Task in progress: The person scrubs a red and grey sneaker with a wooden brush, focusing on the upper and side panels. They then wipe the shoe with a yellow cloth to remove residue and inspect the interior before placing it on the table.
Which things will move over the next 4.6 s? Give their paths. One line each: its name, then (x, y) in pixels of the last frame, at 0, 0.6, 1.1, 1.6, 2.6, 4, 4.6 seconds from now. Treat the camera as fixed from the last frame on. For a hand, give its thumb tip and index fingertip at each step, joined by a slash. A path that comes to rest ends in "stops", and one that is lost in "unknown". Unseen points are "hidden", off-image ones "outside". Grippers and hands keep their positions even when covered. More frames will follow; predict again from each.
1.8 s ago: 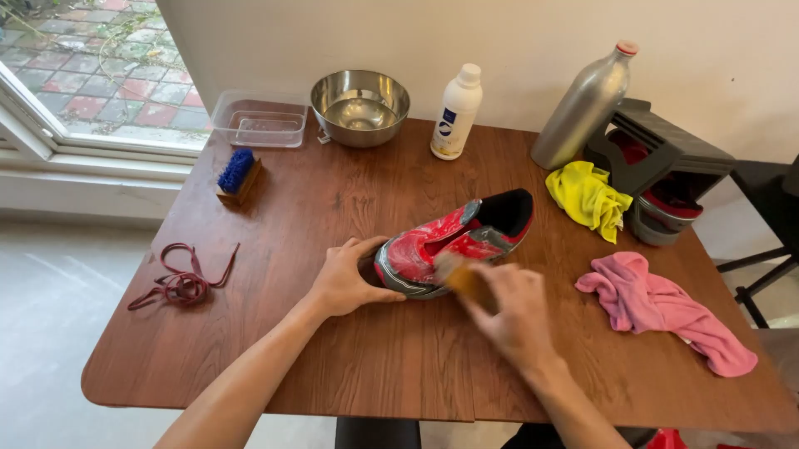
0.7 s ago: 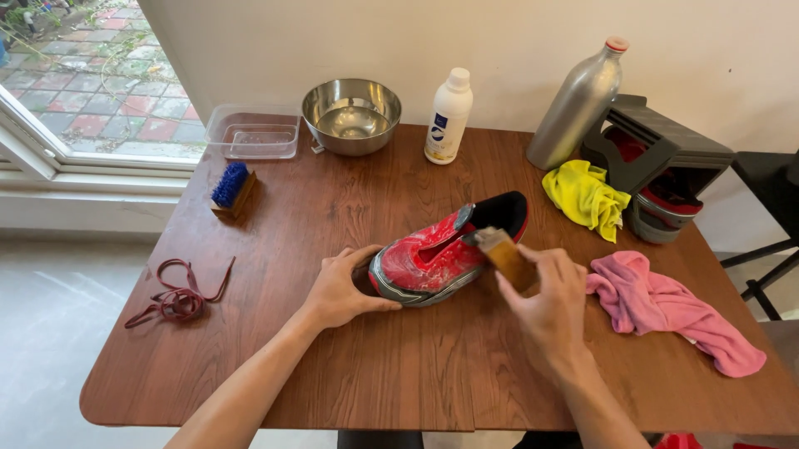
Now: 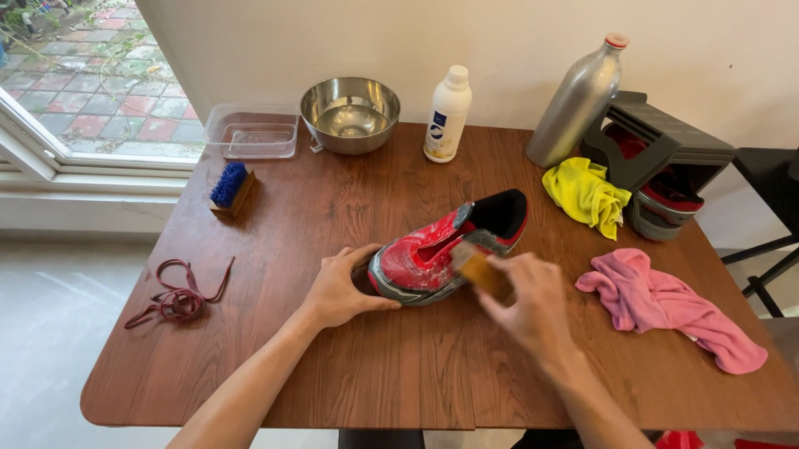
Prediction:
red and grey sneaker: (446, 251) (446, 251) (444, 250) (430, 258) stops
wooden brush with brown bristles: (479, 269) (479, 275) (484, 277) (510, 275) (527, 251) (541, 246) (514, 270)
left hand: (395, 312)/(384, 254) (396, 309)/(384, 250) (392, 308)/(382, 250) (372, 312)/(366, 247) stops
right hand: (483, 296)/(490, 260) (485, 299)/(487, 265) (497, 302)/(497, 268) (528, 292)/(527, 276) (544, 265)/(537, 236) (528, 289)/(566, 215) (486, 299)/(544, 245)

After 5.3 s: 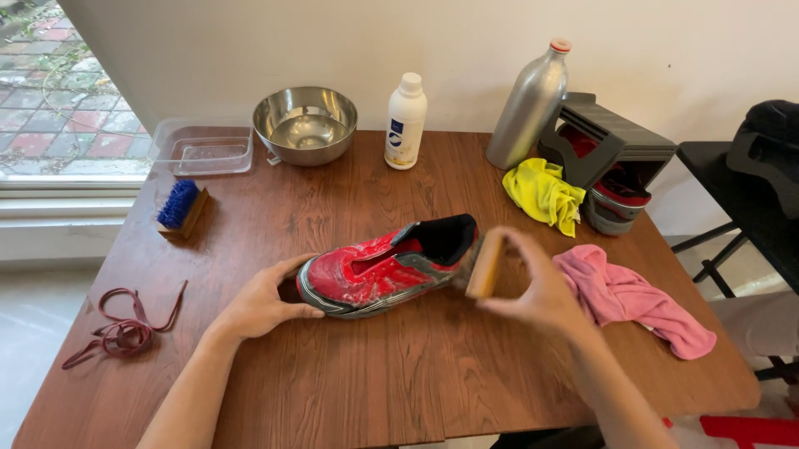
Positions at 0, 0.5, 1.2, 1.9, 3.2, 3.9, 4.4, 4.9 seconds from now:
red and grey sneaker: (386, 268) (391, 274) (398, 274) (406, 273) (407, 278) stops
wooden brush with brown bristles: (481, 264) (465, 272) (417, 308) (448, 306) (386, 218) (376, 248) (378, 235) (391, 269)
left hand: (324, 319)/(320, 255) (325, 343)/(325, 277) (325, 337)/(331, 292) (358, 359)/(331, 324) (398, 358)/(349, 346) stops
right hand: (480, 309)/(496, 231) (445, 308)/(496, 246) (398, 345)/(442, 280) (426, 335)/(473, 275) (381, 253)/(371, 193) (374, 285)/(363, 232) (373, 271)/(367, 217) (391, 306)/(377, 255)

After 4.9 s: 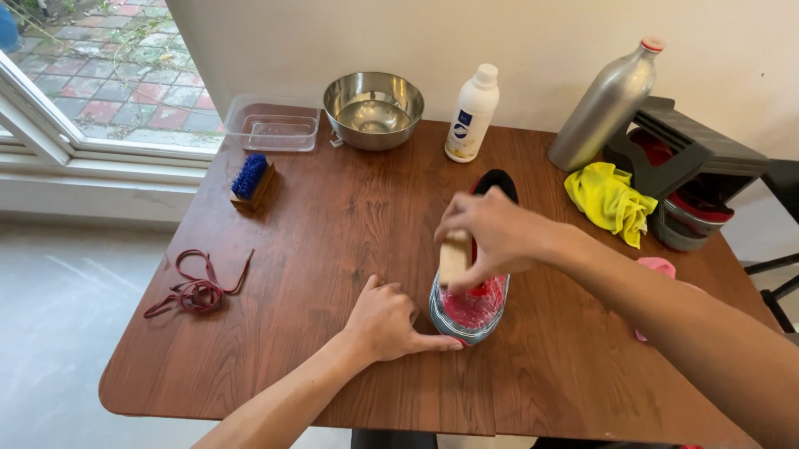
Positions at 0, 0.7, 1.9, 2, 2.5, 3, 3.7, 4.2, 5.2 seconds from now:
red and grey sneaker: (472, 272) (474, 275) (479, 259) stops
wooden brush with brown bristles: (456, 259) (467, 228) (496, 291) (520, 265) (550, 232) (556, 230) (531, 268) (531, 270) (526, 276)
right hand: (454, 296)/(440, 245) (458, 262)/(463, 207) (497, 341)/(501, 284) (518, 319)/(534, 260) (536, 272)/(580, 247) (544, 259)/(589, 244) (534, 297)/(570, 288) (532, 300)/(570, 292) (531, 302)/(565, 298)

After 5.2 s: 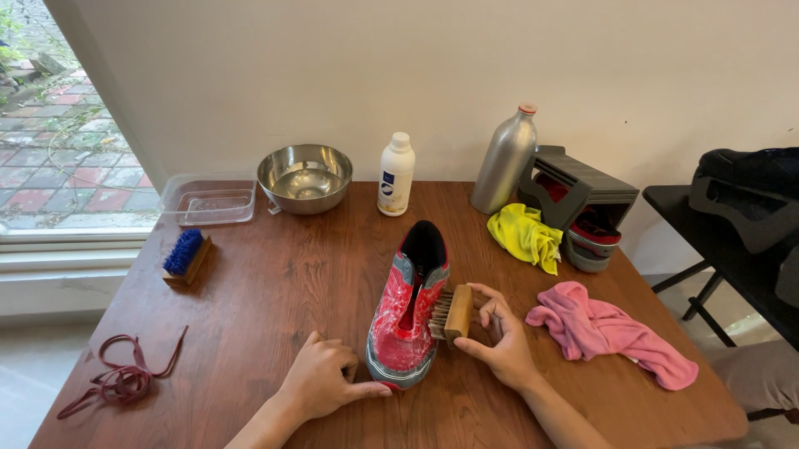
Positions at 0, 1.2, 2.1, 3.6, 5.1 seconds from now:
wooden brush with brown bristles: (452, 313) (454, 312) (466, 293) (424, 332) (419, 343)
left hand: (392, 396)/(338, 385) (376, 379)/(345, 380) (382, 381)/(365, 368) stops
right hand: (459, 338)/(488, 329) (462, 336)/(491, 328) (467, 320)/(500, 312) (427, 351)/(423, 314) (422, 367)/(412, 325)

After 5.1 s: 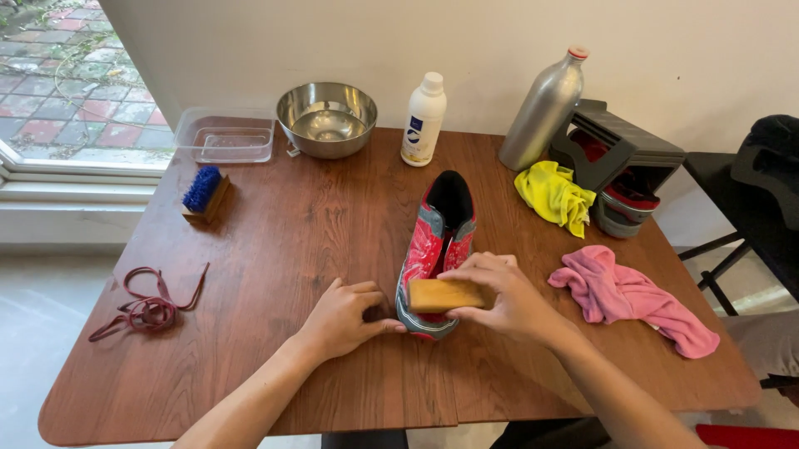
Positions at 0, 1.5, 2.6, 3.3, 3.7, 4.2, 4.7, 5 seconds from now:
wooden brush with brown bristles: (444, 296) (490, 267) (488, 232) (470, 258) (425, 239) (417, 223) (426, 201) (414, 221)
left hand: (404, 327)/(383, 318) (402, 329)/(380, 320) (403, 328)/(380, 321) (403, 328)/(380, 320) (404, 329)/(378, 321) (409, 334)/(379, 324) (410, 337)/(371, 328) (411, 335)/(369, 328)
right hand: (446, 318)/(438, 277) (493, 288)/(503, 256) (498, 252)/(505, 222) (484, 272)/(478, 240) (442, 246)/(425, 230) (427, 239)/(419, 215) (435, 218)/(429, 186) (426, 237)/(418, 212)

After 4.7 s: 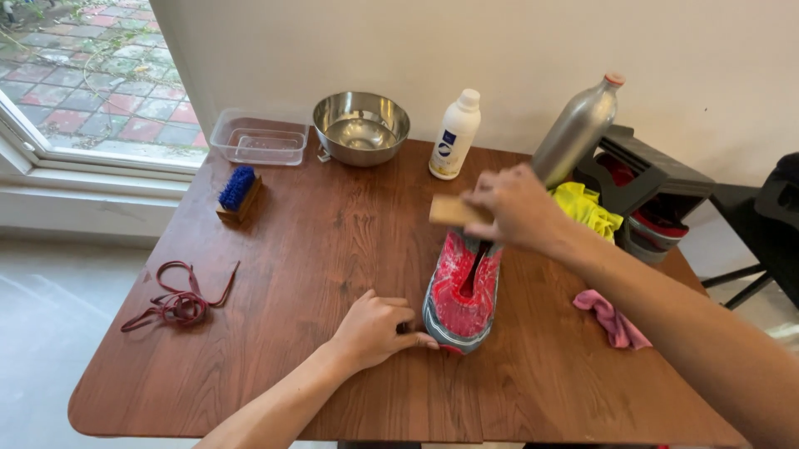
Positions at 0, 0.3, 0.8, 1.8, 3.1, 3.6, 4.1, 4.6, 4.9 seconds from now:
red and grey sneaker: (464, 274) (463, 275) (463, 270) (465, 266) (446, 246) (433, 240) (433, 241) (440, 244) (441, 244)
wooden brush with brown bristles: (457, 213) (444, 233) (445, 273) (471, 310) (525, 241) (498, 230) (485, 237) (499, 243) (483, 262)
left hand: (436, 349)/(395, 337) (436, 347)/(393, 337) (434, 343)/(396, 336) (382, 299)/(354, 308) (430, 317)/(393, 255) (413, 309)/(387, 260) (418, 312)/(391, 262) (423, 307)/(398, 264) (423, 308)/(399, 264)
right hand: (466, 231)/(461, 199) (456, 249)/(448, 224) (462, 290)/(448, 262) (486, 330)/(469, 293) (534, 255)/(540, 226) (507, 243)/(511, 215) (506, 246)/(499, 217) (482, 268)/(518, 214) (471, 289)/(497, 236)

